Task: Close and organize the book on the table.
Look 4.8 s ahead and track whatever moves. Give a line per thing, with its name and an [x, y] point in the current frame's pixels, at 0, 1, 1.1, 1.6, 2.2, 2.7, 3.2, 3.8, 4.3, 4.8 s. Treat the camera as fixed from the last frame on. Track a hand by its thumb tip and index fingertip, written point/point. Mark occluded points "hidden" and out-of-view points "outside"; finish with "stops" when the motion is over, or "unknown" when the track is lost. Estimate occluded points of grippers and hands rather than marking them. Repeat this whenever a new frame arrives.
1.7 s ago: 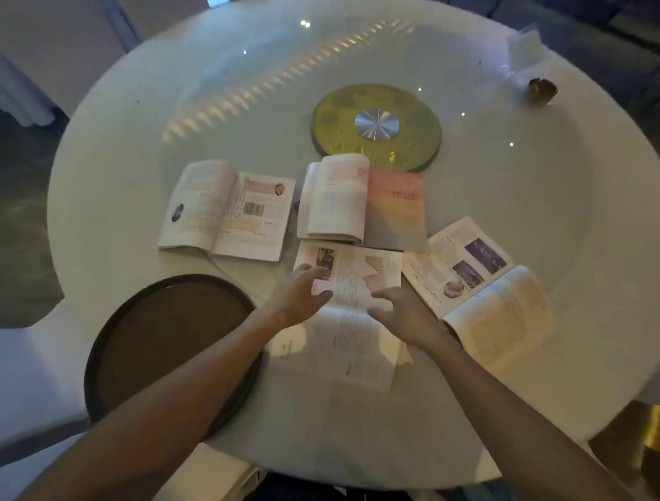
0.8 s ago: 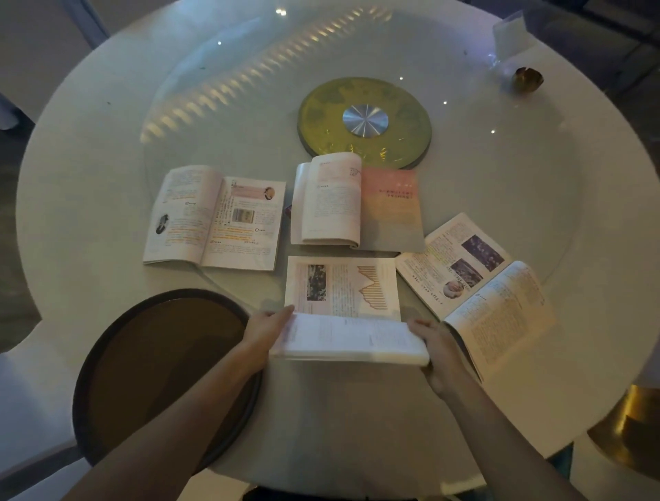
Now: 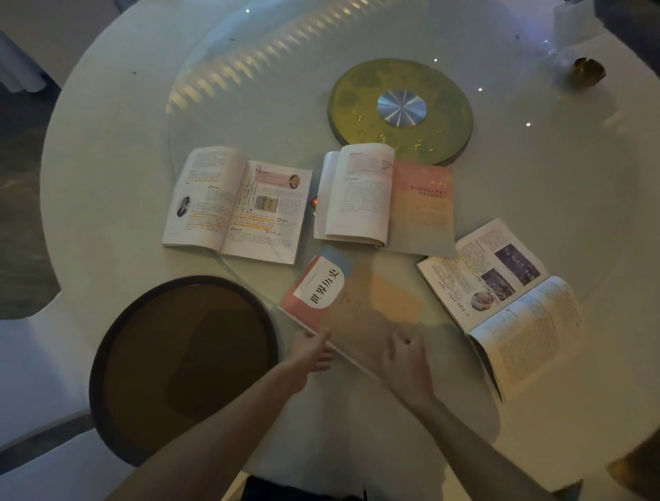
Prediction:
World History textbook with battleship cover and red back: [505, 305] [505, 305] [505, 305] [505, 305] [502, 306] [487, 285] [467, 281] [472, 321] [471, 347] [459, 290]
left hand: [329, 329]/[326, 336] [313, 314]/[313, 311] [323, 315]/[327, 314] [425, 324]/[421, 306] [502, 354]/[504, 354] [452, 305]/[468, 316] [475, 324]/[482, 335] [471, 339]/[477, 356] [474, 334]/[451, 333] [424, 306]/[426, 298]
right hand: [385, 354]/[389, 349] [388, 357]/[390, 364] [395, 359]/[393, 365] [500, 358]/[497, 364] [581, 315]/[574, 317] [570, 265]/[566, 264] [500, 261]/[488, 231] [516, 299]/[527, 288] [526, 353]/[530, 338] [539, 311]/[515, 292]

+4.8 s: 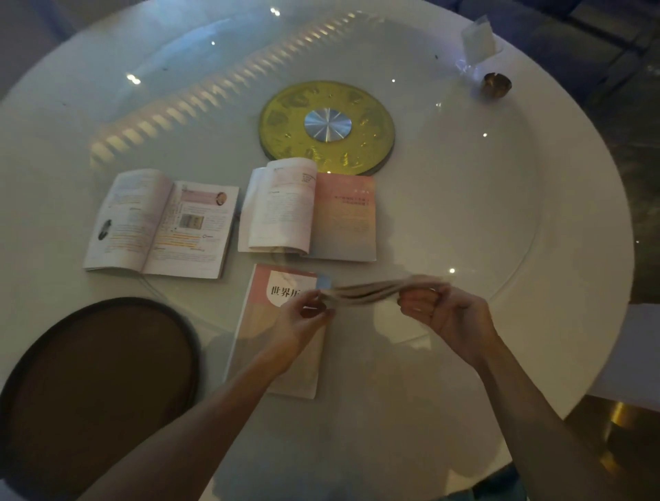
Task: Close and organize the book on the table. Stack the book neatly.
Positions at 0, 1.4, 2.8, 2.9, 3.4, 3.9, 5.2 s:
World History textbook with battleship cover and red back: [382, 291] [297, 341] [289, 364] [289, 364] [289, 364] [289, 364] hidden
Chinese History textbook with golden cover picture: [310, 212] [310, 212] [338, 215] [336, 215] [338, 211] [297, 301] [294, 330]
left hand: [328, 308]/[331, 299] [248, 330]/[244, 321] [330, 223]/[330, 219] [344, 234]/[346, 237] [300, 225]/[292, 220] [259, 314]/[263, 309] [158, 276]/[148, 267]
right hand: [427, 302]/[405, 286] [327, 315]/[320, 313] [368, 231]/[357, 229] [374, 223]/[356, 230] [362, 238]/[362, 219] [327, 324]/[325, 301] [249, 274]/[256, 263]

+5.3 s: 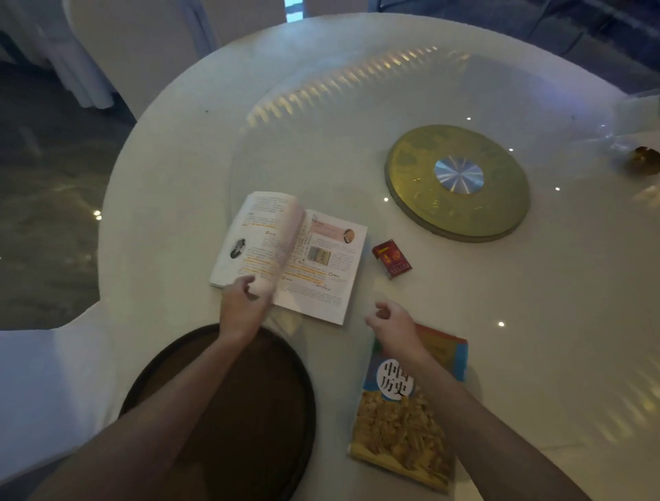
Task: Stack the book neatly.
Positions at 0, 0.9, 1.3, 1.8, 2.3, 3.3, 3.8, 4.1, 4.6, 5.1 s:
Chinese History textbook with horse chariot cover: [289, 258] [291, 258] [298, 271] [310, 292] [341, 318] [418, 402] [416, 400] [422, 396] [442, 350] [441, 349]
left hand: [271, 291]/[253, 278] [244, 265]/[229, 269] [246, 281]/[242, 275] [264, 304]/[264, 285] [330, 353]/[324, 329] [377, 420]/[374, 399] [377, 404]/[380, 396] [385, 399]/[387, 387] [405, 359]/[403, 346] [402, 336]/[402, 322]
right hand: [367, 315]/[374, 306] [332, 293]/[335, 292] [346, 307]/[349, 306] [360, 323]/[362, 299] [364, 335]/[361, 312] [448, 440]/[454, 429] [457, 429]/[447, 434] [466, 422]/[454, 423] [483, 373]/[478, 390] [481, 352]/[477, 366]

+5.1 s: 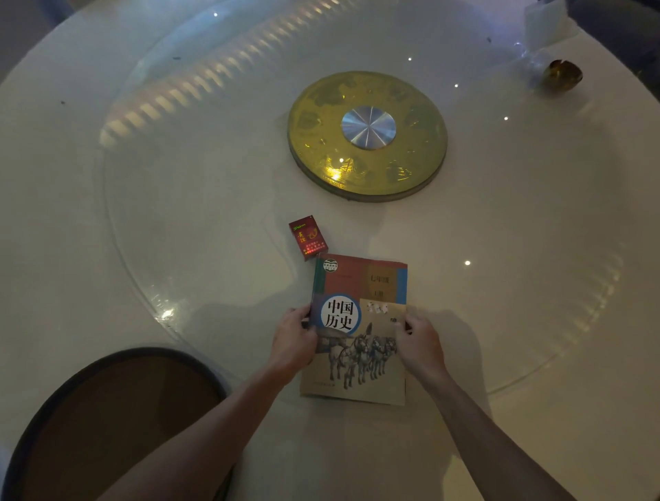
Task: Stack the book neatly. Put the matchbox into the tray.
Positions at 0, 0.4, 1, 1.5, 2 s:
small red matchbox: [308, 237] [308, 237] [273, 241] [186, 343] [168, 407]
left hand: [314, 324]/[316, 307] [289, 266]/[286, 259] [258, 250]/[256, 243] [160, 357]/[161, 348] [147, 418]/[143, 399]
right hand: [399, 320]/[398, 336] [357, 246]/[358, 235] [280, 243]/[283, 249] [187, 353]/[191, 354] [150, 430]/[148, 434]

